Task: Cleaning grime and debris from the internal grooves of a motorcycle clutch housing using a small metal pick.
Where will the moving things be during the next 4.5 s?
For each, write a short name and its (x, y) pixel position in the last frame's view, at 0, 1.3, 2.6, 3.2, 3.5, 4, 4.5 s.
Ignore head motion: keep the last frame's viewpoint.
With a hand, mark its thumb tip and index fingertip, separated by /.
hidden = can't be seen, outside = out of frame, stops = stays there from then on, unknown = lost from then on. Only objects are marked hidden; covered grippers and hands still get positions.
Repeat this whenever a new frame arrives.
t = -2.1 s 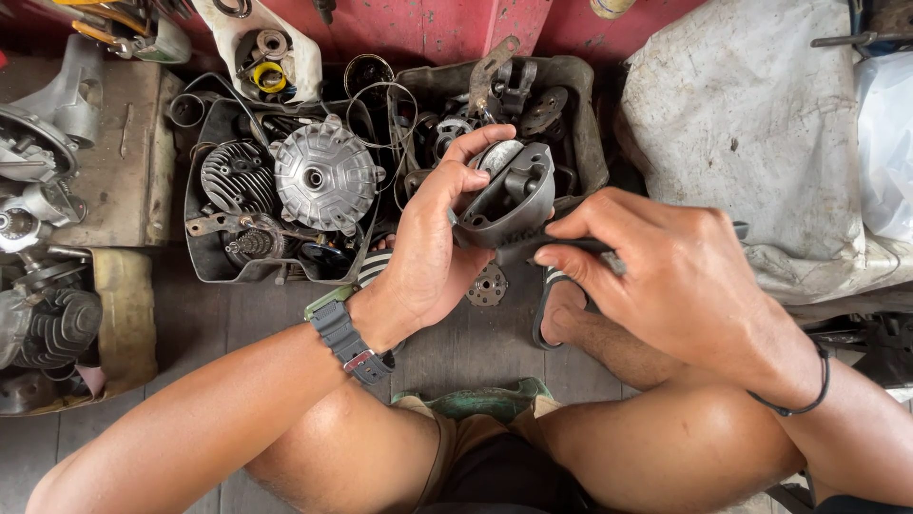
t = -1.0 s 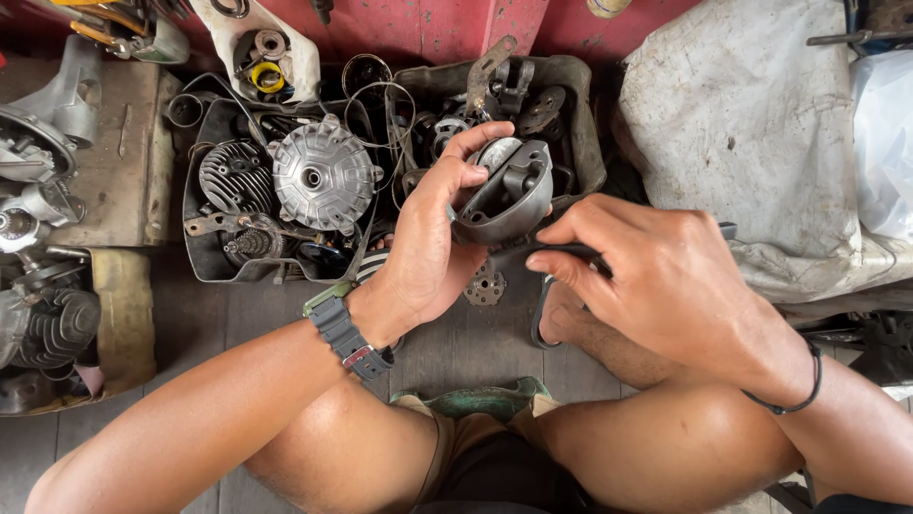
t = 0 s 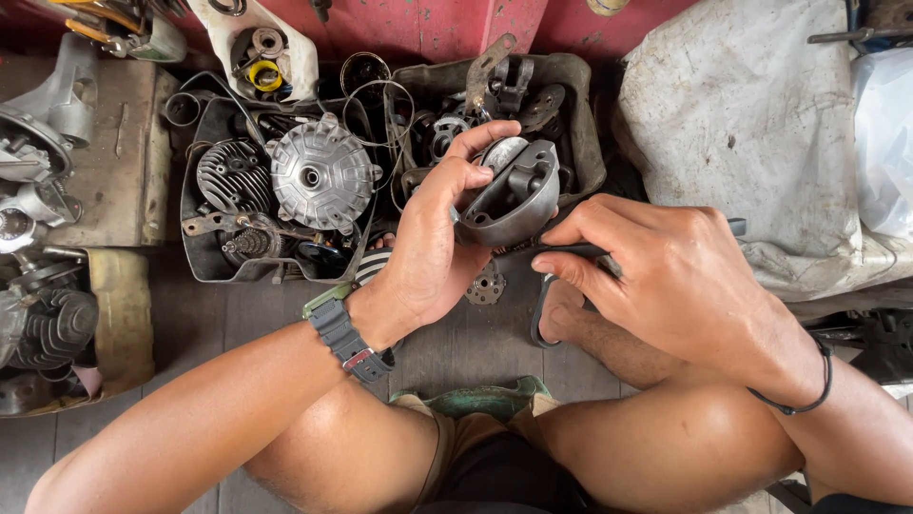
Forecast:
black-handled wire brush: (593, 253) (611, 235) (595, 250) (591, 252) (594, 249) (599, 248) (604, 245)
right hand: (546, 260)/(563, 246) (561, 239)/(575, 226) (545, 259)/(560, 243) (542, 260)/(557, 244) (544, 260)/(560, 242) (547, 260)/(562, 241) (553, 257)/(567, 237)

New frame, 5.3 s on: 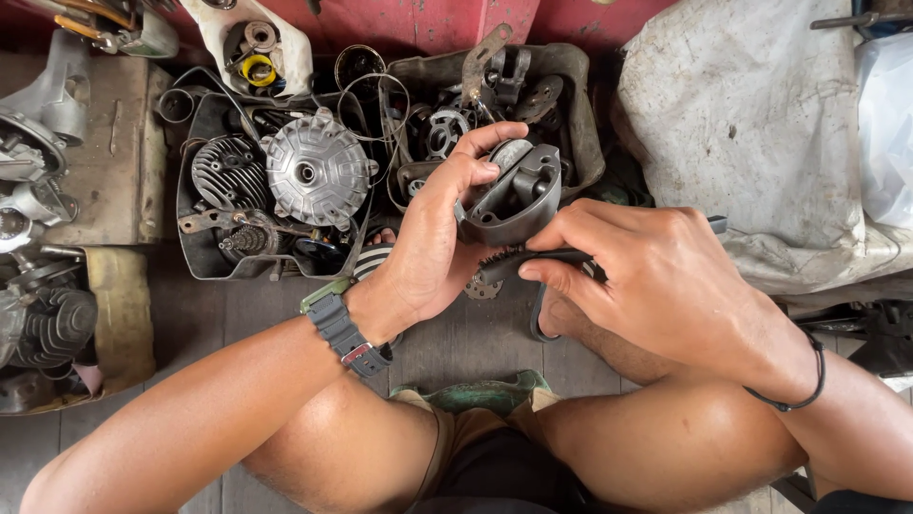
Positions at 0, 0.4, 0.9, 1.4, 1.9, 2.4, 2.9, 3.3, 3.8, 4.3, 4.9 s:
black-handled wire brush: (579, 257) (588, 250) (591, 243) (592, 246) (596, 239) (587, 247) (597, 239) (589, 247) (579, 256) (590, 248) (571, 264)
right hand: (534, 267)/(554, 251) (538, 259)/(554, 243) (538, 253)/(556, 238) (537, 256)/(556, 238) (542, 248)/(558, 232) (539, 256)/(555, 240) (543, 249)/(560, 230) (538, 254)/(558, 239) (535, 265)/(555, 251) (542, 257)/(558, 241) (528, 271)/(550, 259)

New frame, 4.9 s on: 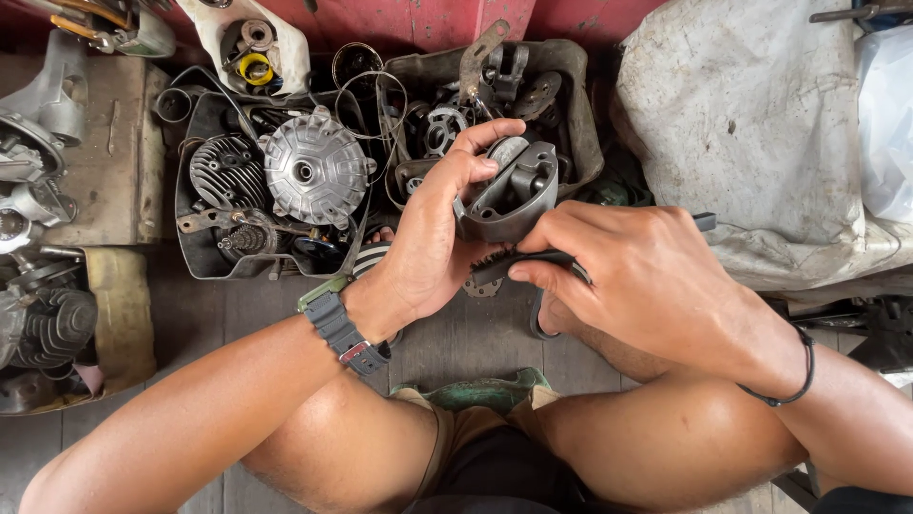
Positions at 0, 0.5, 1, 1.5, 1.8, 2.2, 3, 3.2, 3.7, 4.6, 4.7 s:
black-handled wire brush: (568, 260) (585, 247) (579, 240) (575, 246) (574, 246) (577, 243) (595, 228) (574, 247) (598, 226) (586, 238) (605, 220)
left hand: (487, 169)/(525, 131) (485, 167)/(521, 130) (479, 167)/(515, 125) (482, 172)/(517, 130) (483, 170)/(520, 129) (484, 172)/(519, 128) (483, 170)/(518, 129) (481, 170)/(516, 129) (481, 169)/(518, 123) (476, 168)/(513, 121) (476, 167)/(511, 120)
right hand: (525, 267)/(547, 255) (534, 258)/(558, 244) (525, 252)/(544, 236) (522, 256)/(539, 239) (525, 253)/(546, 235) (525, 253)/(548, 237) (541, 236)/(553, 219) (524, 257)/(544, 241) (541, 233)/(556, 212) (531, 248)/(542, 227) (548, 227)/(556, 204)

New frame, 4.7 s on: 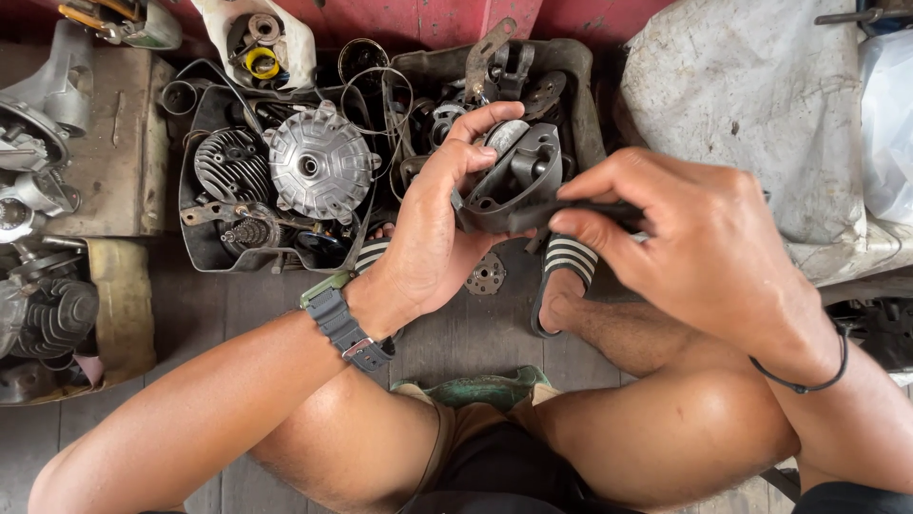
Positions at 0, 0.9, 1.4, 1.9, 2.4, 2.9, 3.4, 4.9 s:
grey metal housing: (514, 176) (512, 175) (511, 173) (505, 167) (510, 170) (509, 176) (517, 195) (493, 243)
black-handled wire brush: (616, 211) (593, 234) (604, 225) (602, 224) (637, 199) (610, 227) (651, 238) (597, 225)
left hand: (489, 158)/(523, 112) (488, 156)/(522, 112) (487, 154)/(518, 109) (482, 161)/(512, 102) (489, 178)/(519, 111) (490, 180)/(514, 111) (499, 204)/(519, 136) (471, 262)/(473, 185)
right hand: (559, 218)/(567, 196) (541, 245)/(553, 224) (549, 236)/(557, 214) (546, 236)/(558, 213) (575, 195)/(594, 177) (550, 234)/(575, 213) (566, 235)/(589, 219) (518, 213)/(579, 246)

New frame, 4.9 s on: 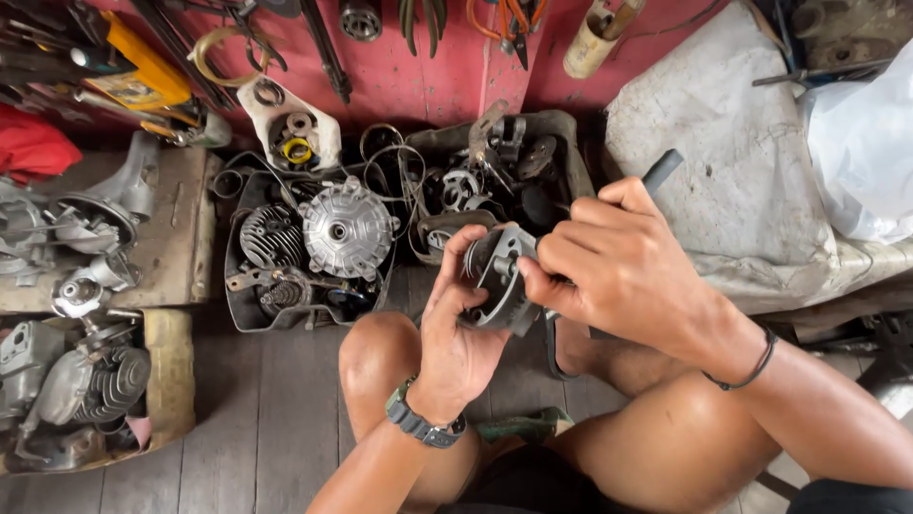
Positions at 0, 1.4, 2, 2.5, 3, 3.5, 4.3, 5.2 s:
grey metal housing: (502, 280) (496, 283) (496, 284) (487, 297) (496, 305) (497, 297) (486, 290) (489, 289)
black-handled wire brush: (582, 257) (577, 233) (575, 238) (571, 262) (579, 250) (580, 249) (580, 250) (588, 236)
left hand: (485, 297)/(483, 235) (477, 302)/(478, 243) (475, 302)/(476, 243) (462, 291)/(474, 250) (463, 294)/(487, 262) (467, 291)/(487, 254) (465, 290)/(479, 251) (468, 290)/(476, 251)
right hand: (520, 252)/(571, 275) (529, 210)/(583, 245) (524, 215)/(565, 255) (509, 258)/(571, 286) (530, 225)/(590, 262) (525, 217)/(575, 259) (501, 255)/(555, 286) (517, 232)/(565, 268)

